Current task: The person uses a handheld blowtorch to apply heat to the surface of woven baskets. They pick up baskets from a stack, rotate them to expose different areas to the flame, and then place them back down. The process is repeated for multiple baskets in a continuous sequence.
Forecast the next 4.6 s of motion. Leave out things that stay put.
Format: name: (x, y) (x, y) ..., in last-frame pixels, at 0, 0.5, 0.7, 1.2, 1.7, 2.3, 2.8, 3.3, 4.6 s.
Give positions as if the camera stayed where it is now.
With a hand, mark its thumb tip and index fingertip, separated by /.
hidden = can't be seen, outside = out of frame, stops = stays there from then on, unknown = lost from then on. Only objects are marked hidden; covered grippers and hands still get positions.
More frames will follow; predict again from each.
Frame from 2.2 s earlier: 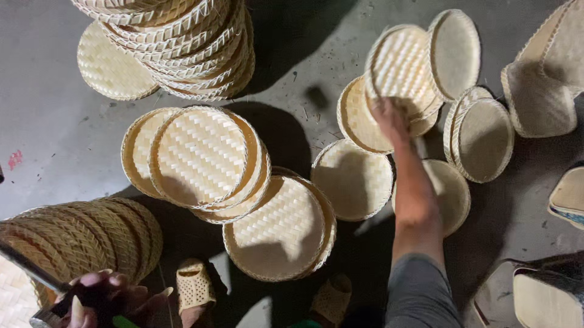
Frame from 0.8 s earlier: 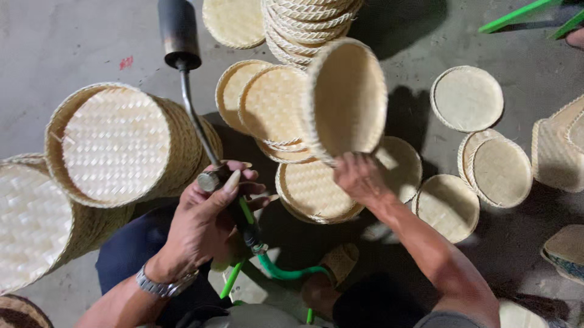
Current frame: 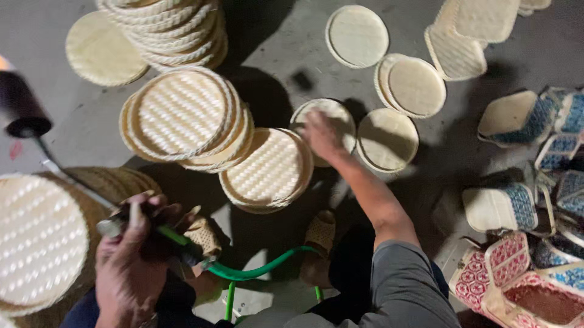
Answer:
blowtorch with green hose: (109, 210) (94, 213) (73, 222) hidden hidden (87, 217) (90, 208) (93, 180) (128, 194)
small bunch of nested round woven trays: (415, 87) (415, 87) (415, 87) (409, 78) (339, 62) (311, 61) (300, 61) (278, 59) (177, 104)
round woven bamboo tray: (323, 130) (323, 130) (323, 130) (323, 130) (323, 130) (323, 130) (323, 130) (323, 130) (368, 124)
left hand: (143, 220)/(144, 197) (88, 212)/(104, 202) (61, 216)/(73, 211) (64, 231)/(76, 219) (78, 220)/(90, 204) (97, 232)/(102, 215) (104, 217)/(106, 198) (121, 190)/(120, 174) (143, 200)/(148, 187)
right hand: (301, 131)/(305, 115) (371, 110)/(387, 88) (378, 96)/(390, 72) (382, 88)/(390, 82) (338, 91)/(342, 92) (313, 91)/(319, 82) (321, 68)/(333, 76) (309, 77)/(324, 69) (378, 147)/(392, 151)

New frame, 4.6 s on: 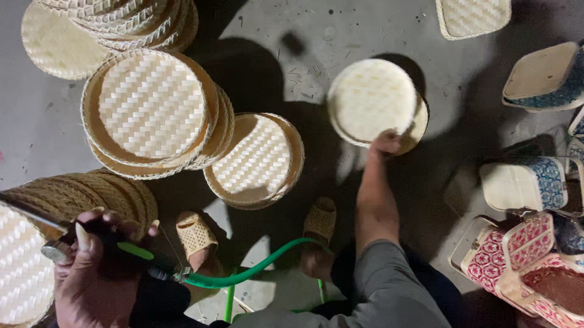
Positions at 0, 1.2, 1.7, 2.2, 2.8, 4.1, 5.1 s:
blowtorch with green hose: (64, 235) (60, 265) (73, 266) (135, 216) (288, 182) (283, 161) (336, 177)
round woven bamboo tray: (372, 100) (286, 132) (257, 150) stops
round woven bamboo tray: (411, 123) (300, 138) (265, 162) hidden hidden hidden hidden
left hand: (86, 238)/(93, 220) (88, 263)/(88, 248) (104, 264)/(106, 250) (178, 231)/(172, 213) (87, 241)/(76, 202) (16, 259)/(27, 232) (31, 259)/(45, 256)
right hand: (385, 126)/(401, 129) (324, 154)/(341, 140) (277, 179)/(298, 171) (215, 283)/(200, 241) (315, 225)/(340, 209) (301, 185)/(318, 170) (364, 209)/(389, 193)

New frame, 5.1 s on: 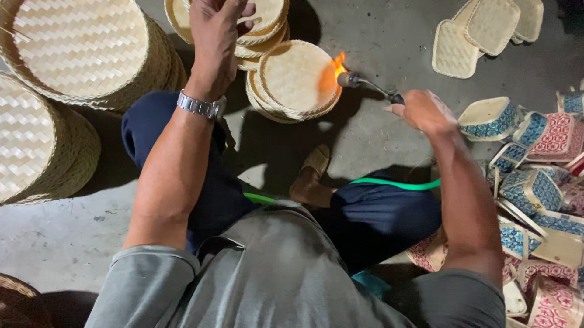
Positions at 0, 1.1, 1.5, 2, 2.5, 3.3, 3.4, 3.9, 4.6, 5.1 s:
blowtorch with green hose: (374, 87) (367, 79) (325, 56) (301, 86) (339, 109) (322, 70) (338, 70) (346, 125) (432, 81) (374, 96)
round woven bamboo tray: (297, 77) (297, 77) (297, 77) (297, 77) (297, 77) (297, 77) (297, 77) (297, 77) (295, 79) (292, 39)
left hand: outside outside outside outside outside/(228, 0) (272, 51)/(266, 42) (277, 78)/(271, 66) (247, 111)/(246, 109) (288, 103)/(288, 102) (277, 28)/(281, 37)
right hand: (388, 110)/(403, 109) (379, 100)/(396, 112) (334, 80)/(349, 86) (317, 105)/(325, 99) (357, 130)/(372, 122) (330, 90)/(341, 87) (343, 92)/(355, 85) (366, 145)/(378, 138) (418, 123)/(418, 132) (384, 138)/(385, 149)

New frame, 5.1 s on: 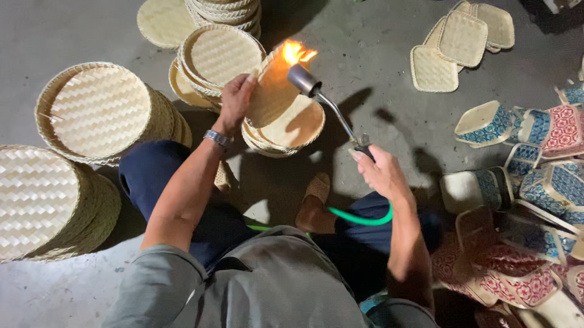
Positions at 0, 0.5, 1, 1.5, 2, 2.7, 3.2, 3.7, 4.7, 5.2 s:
blowtorch with green hose: (339, 117) (346, 94) (321, 85) (332, 82) (326, 96) (319, 85) (305, 94) (311, 92) (276, 76) (285, 103)
round woven bamboo tray: (272, 86) (251, 56) (233, 42) (221, 45) (214, 34) (214, 26) (204, 17) (195, 12) (227, 26) (197, 23)
left hand: (253, 79)/(259, 85) (196, 44)/(203, 50) (173, 32)/(183, 36) (151, 21)/(161, 25) (137, 20)/(140, 37) (143, 20)/(149, 32) (136, 25)/(148, 15) (127, 29)/(137, 11) (183, 34)/(194, 22) (146, 32)/(151, 19)
right hand: (356, 151)/(361, 162) (342, 136)/(348, 150) (337, 131)/(342, 147) (343, 127)/(345, 142) (340, 139)/(344, 154) (327, 130)/(331, 144) (320, 135)/(326, 147) (326, 138)/(330, 152) (305, 116)/(317, 129) (314, 136)/(322, 147)

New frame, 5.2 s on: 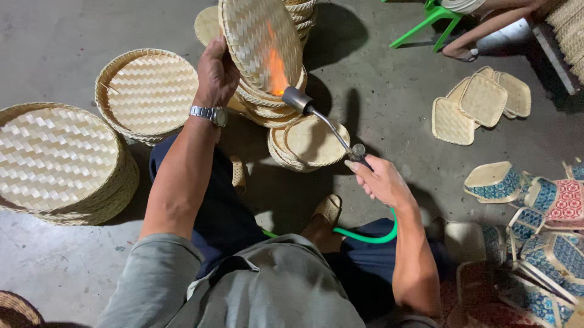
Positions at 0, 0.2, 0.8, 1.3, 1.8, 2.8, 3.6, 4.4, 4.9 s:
blowtorch with green hose: (330, 128) (338, 117) (327, 119) (345, 119) (354, 103) (381, 69) (400, 84) (343, 117) (360, 108)
round woven bamboo tray: (261, 41) (278, 53) (281, 82) (281, 63) (285, 78) (309, 77) (321, 105) (279, 32) (279, 38)
left hand: (218, 39)/(226, 30) (238, 42)/(242, 42) (261, 53)/(268, 59) (238, 43)/(247, 42) (266, 71)/(274, 64) (314, 151)/(324, 138) (271, 89)/(278, 91) (241, 57)/(238, 42) (243, 55)/(243, 46)
right hand: (352, 163)/(356, 175) (354, 159)/(359, 173) (354, 158)/(360, 171) (362, 157)/(369, 172) (371, 146)/(374, 159) (345, 117)/(353, 128) (383, 124)/(383, 140) (356, 158)/(359, 166) (366, 144)/(372, 158)

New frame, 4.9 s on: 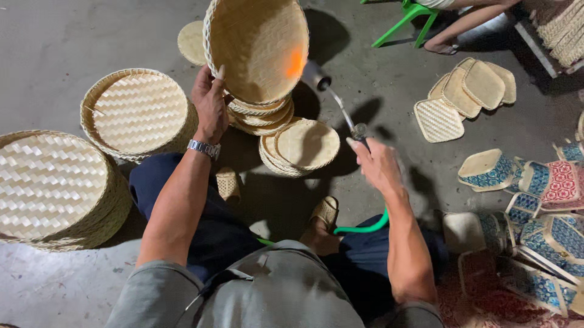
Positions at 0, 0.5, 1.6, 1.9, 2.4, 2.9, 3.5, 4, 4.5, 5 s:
blowtorch with green hose: (342, 109) (356, 90) (364, 127) (359, 124) (366, 99) (345, 85) (358, 93) (370, 66) (369, 12) (345, 19)
round woven bamboo tray: (256, 47) (273, 62) (262, 68) (246, 49) (97, 60) outside (156, 230) (159, 220) stops
left hand: (222, 67)/(223, 58) (232, 75)/(228, 65) (235, 84)/(215, 59) (218, 80)/(188, 61) (55, 100)/(32, 97) outside (161, 261)/(147, 256) (223, 275)/(228, 267) (233, 215)/(233, 214) (230, 229)/(230, 231)
right hand: (351, 143)/(358, 156) (362, 124)/(368, 140) (373, 167)/(372, 183) (367, 162)/(367, 176) (373, 135)/(371, 145) (354, 121)/(355, 132) (361, 125)/(361, 134) (369, 103)/(372, 116) (376, 46)/(376, 56) (356, 51)/(358, 64)

